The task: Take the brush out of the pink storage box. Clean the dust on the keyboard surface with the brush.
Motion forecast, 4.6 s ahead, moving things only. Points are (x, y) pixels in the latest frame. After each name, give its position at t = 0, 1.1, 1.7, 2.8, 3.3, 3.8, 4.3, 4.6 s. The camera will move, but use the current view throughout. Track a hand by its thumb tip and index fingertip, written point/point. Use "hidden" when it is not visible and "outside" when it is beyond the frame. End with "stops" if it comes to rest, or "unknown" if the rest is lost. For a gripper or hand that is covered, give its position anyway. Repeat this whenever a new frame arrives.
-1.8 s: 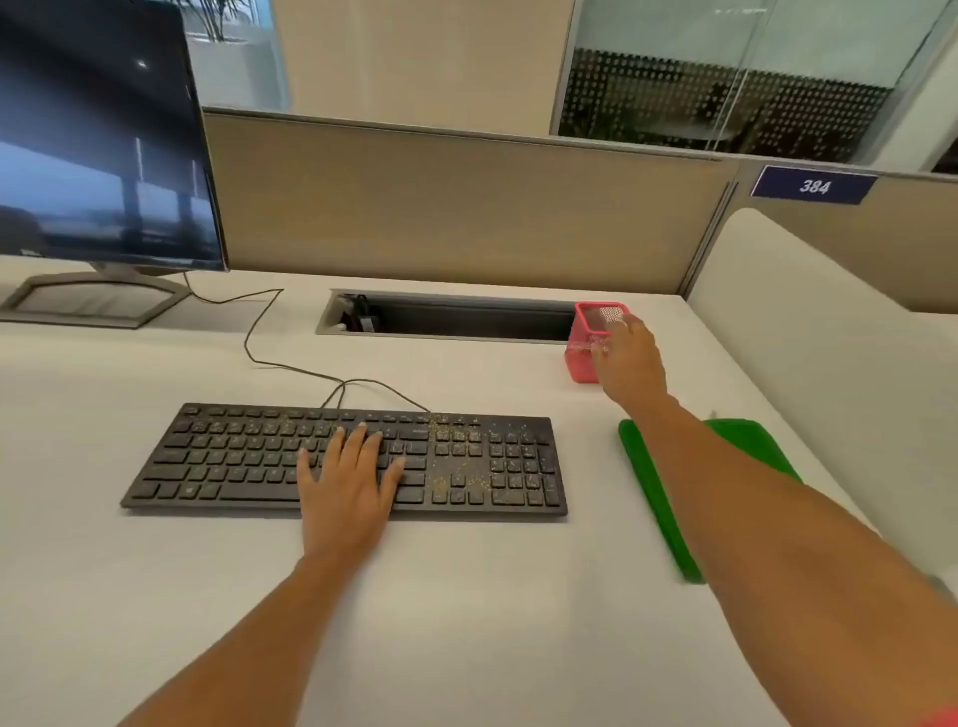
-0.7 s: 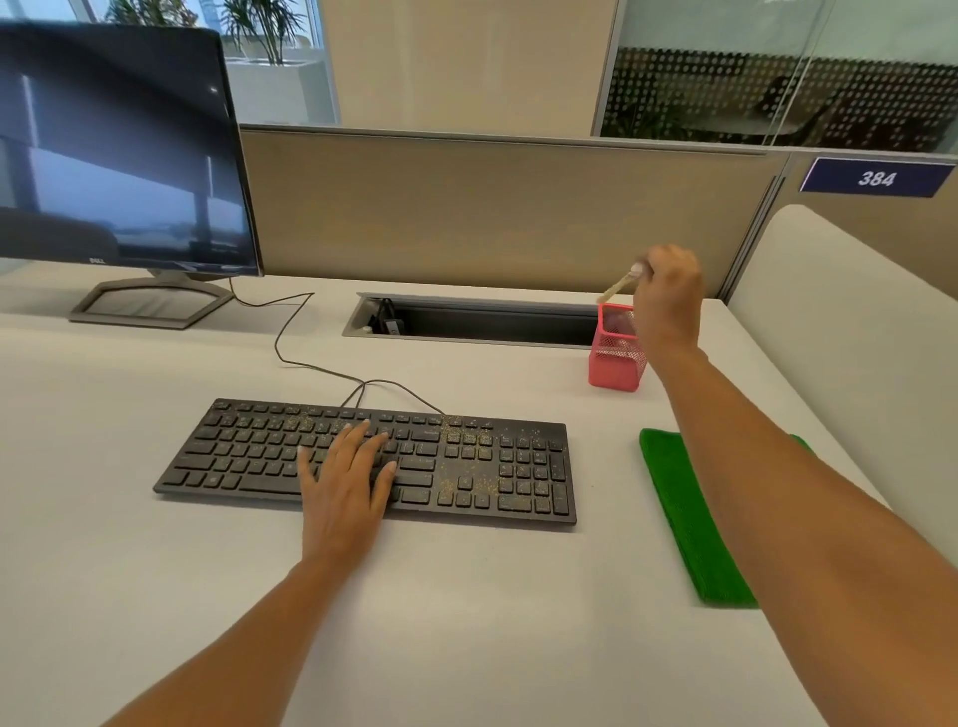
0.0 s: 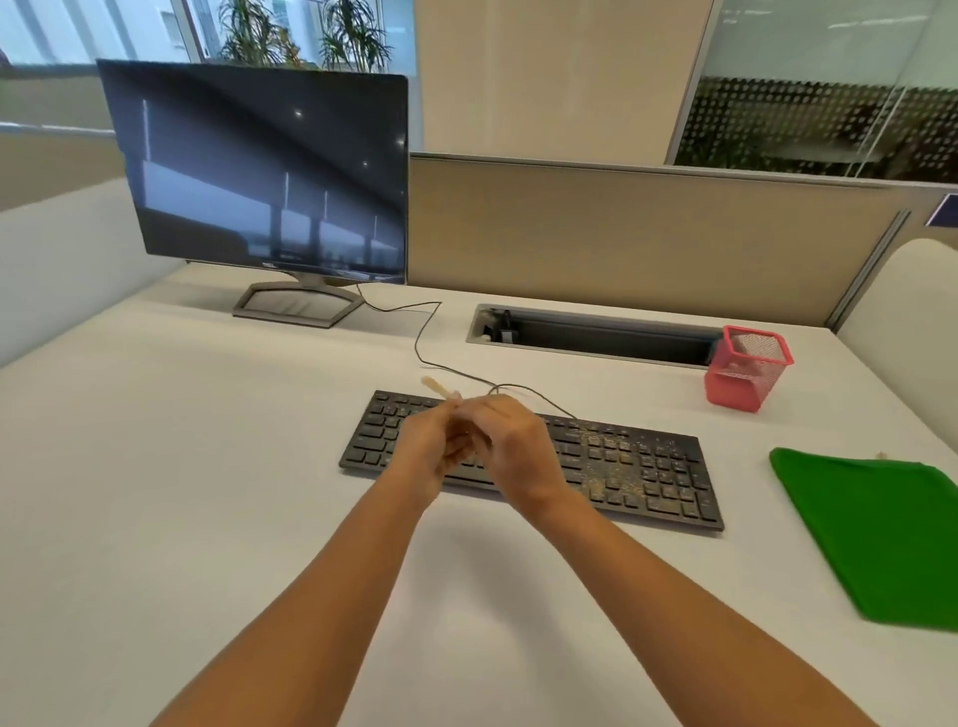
small wooden-handled brush: (448, 396) (398, 350) (392, 366) (398, 351) (392, 357) (381, 364) (395, 363) (400, 358)
left hand: (458, 395)/(480, 411) (371, 453)/(341, 412) (373, 473)/(352, 415) (374, 466)/(358, 417) stops
right hand: (460, 418)/(449, 407) (393, 330)/(393, 359) (384, 349)/(391, 373) (391, 335)/(400, 359) (385, 341)/(391, 363) (372, 352)/(389, 374) (392, 350)/(404, 368) (394, 338)/(409, 358)

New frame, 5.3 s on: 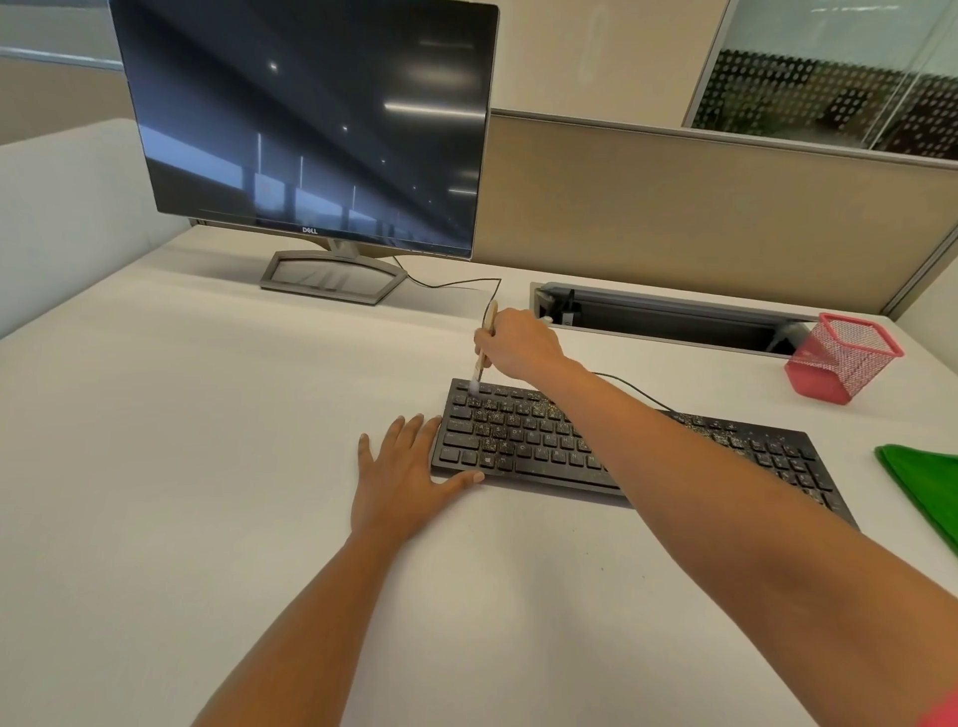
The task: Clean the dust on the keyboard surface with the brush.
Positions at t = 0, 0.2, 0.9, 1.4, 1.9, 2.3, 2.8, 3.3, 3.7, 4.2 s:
small wooden-handled brush: (484, 348) (471, 353) (493, 348) (483, 343) (480, 344) (510, 347) (508, 348) (489, 353) (506, 340) (509, 346)
right hand: (477, 329)/(484, 349) (460, 337)/(471, 359) (491, 326)/(501, 341) (480, 321)/(496, 341) (475, 322)/(490, 341) (506, 325)/(516, 340) (507, 326)/(515, 348) (481, 338)/(491, 358) (502, 319)/(516, 343) (505, 327)/(515, 352)

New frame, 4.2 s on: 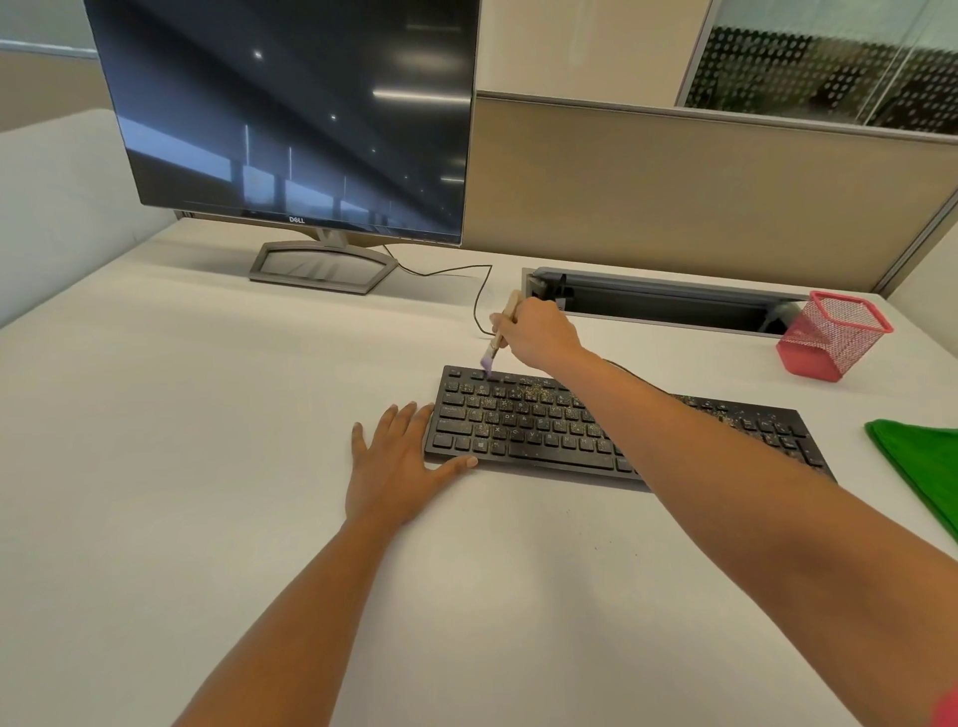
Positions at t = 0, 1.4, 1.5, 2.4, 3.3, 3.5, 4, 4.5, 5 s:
small wooden-handled brush: (500, 331) (514, 333) (516, 341) (498, 342) (527, 329) (532, 340) stops
right hand: (495, 311)/(506, 337) (510, 315)/(521, 337) (515, 324)/(520, 344) (498, 323)/(503, 345) (520, 313)/(534, 341) (530, 326)/(534, 348) (532, 323)/(536, 347) (538, 320)/(546, 332) (533, 322)/(546, 341)

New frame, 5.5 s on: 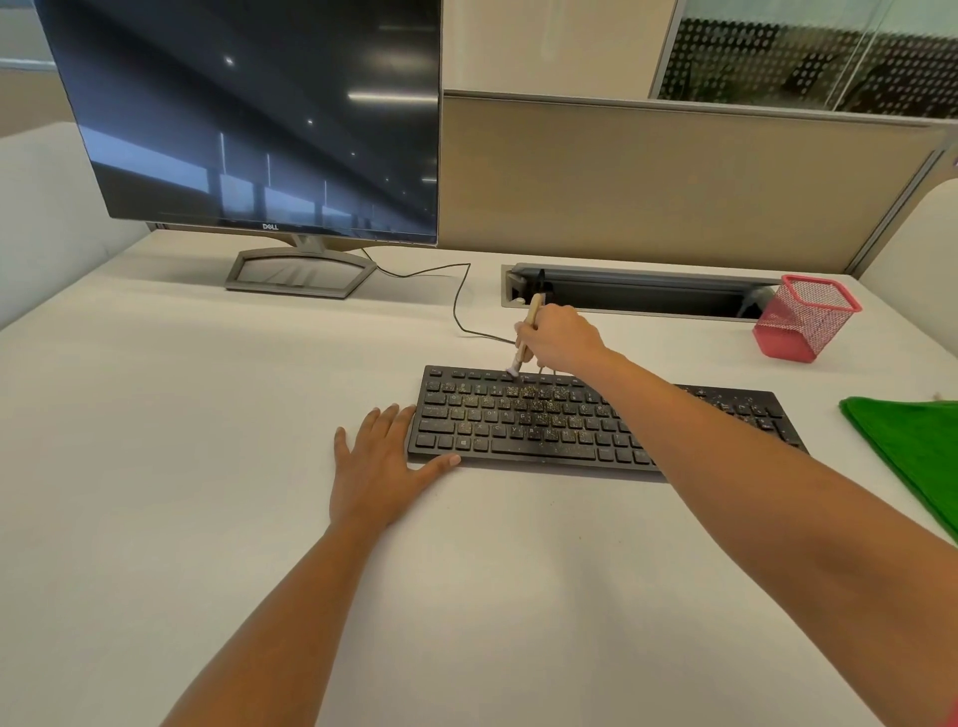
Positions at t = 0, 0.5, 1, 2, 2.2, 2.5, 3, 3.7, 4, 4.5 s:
small wooden-handled brush: (525, 336) (532, 335) (535, 337) (549, 341) (546, 323) (541, 340) (537, 338) (546, 335) (544, 340) (536, 341)
right hand: (519, 321)/(529, 344) (528, 318)/(532, 341) (529, 319)/(538, 341) (549, 324)/(555, 333) (545, 303)/(556, 324) (537, 324)/(545, 341) (525, 325)/(546, 335) (543, 317)/(549, 337) (538, 330)/(546, 350) (524, 328)/(534, 350)

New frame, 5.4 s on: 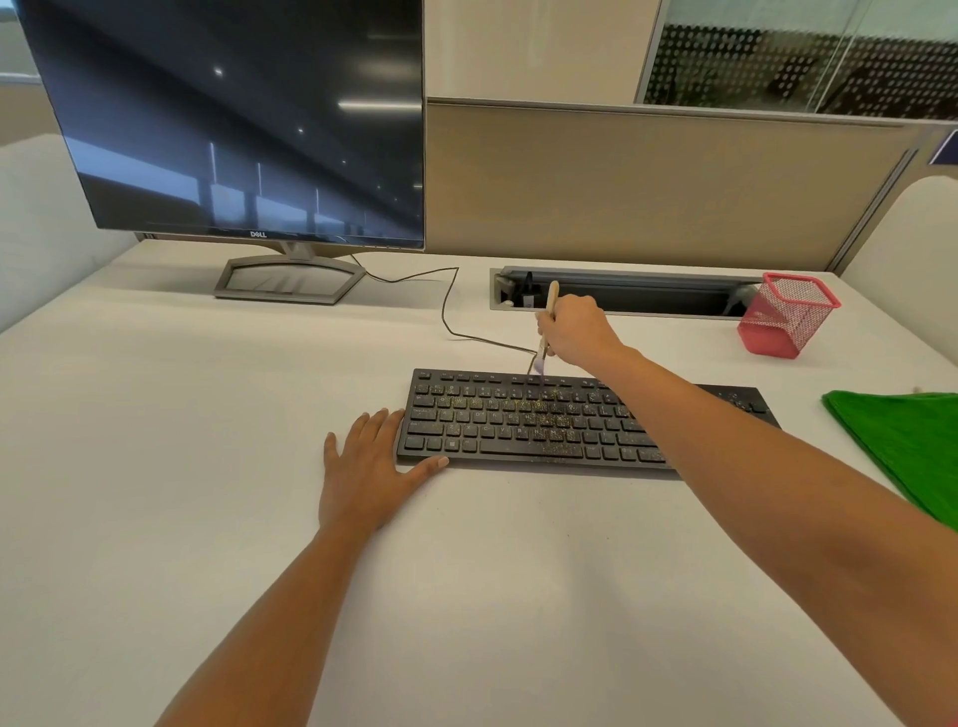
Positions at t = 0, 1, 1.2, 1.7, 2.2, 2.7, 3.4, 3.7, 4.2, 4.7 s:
small wooden-handled brush: (546, 328) (540, 339) (569, 344) (564, 342) (566, 343) (570, 340) (596, 343) (592, 339) (615, 346) (614, 334)
right hand: (539, 311)/(546, 329) (530, 323)/(535, 345) (566, 331)/(570, 341) (557, 331)/(562, 345) (562, 332)/(564, 351) (563, 324)/(564, 344) (591, 327)/(595, 343) (586, 327)/(586, 344) (612, 330)/(614, 345) (609, 317)/(608, 334)

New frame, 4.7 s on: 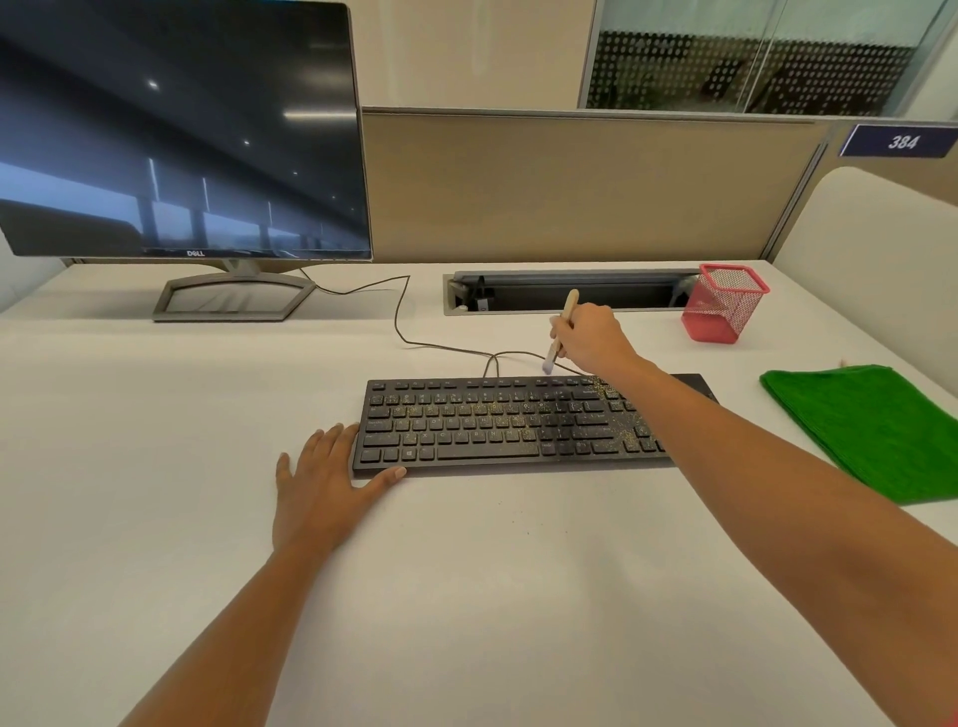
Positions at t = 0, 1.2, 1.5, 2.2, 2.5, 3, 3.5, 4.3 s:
small wooden-handled brush: (561, 331) (577, 341) (580, 342) (599, 335) (603, 340) (603, 339) (601, 339) (617, 341)
right hand: (555, 315)/(557, 332) (572, 322)/(572, 338) (573, 324)/(575, 345) (595, 317)/(599, 336) (595, 323)/(601, 339) (598, 323)/(605, 340) (594, 323)/(597, 339) (614, 326)/(618, 338)

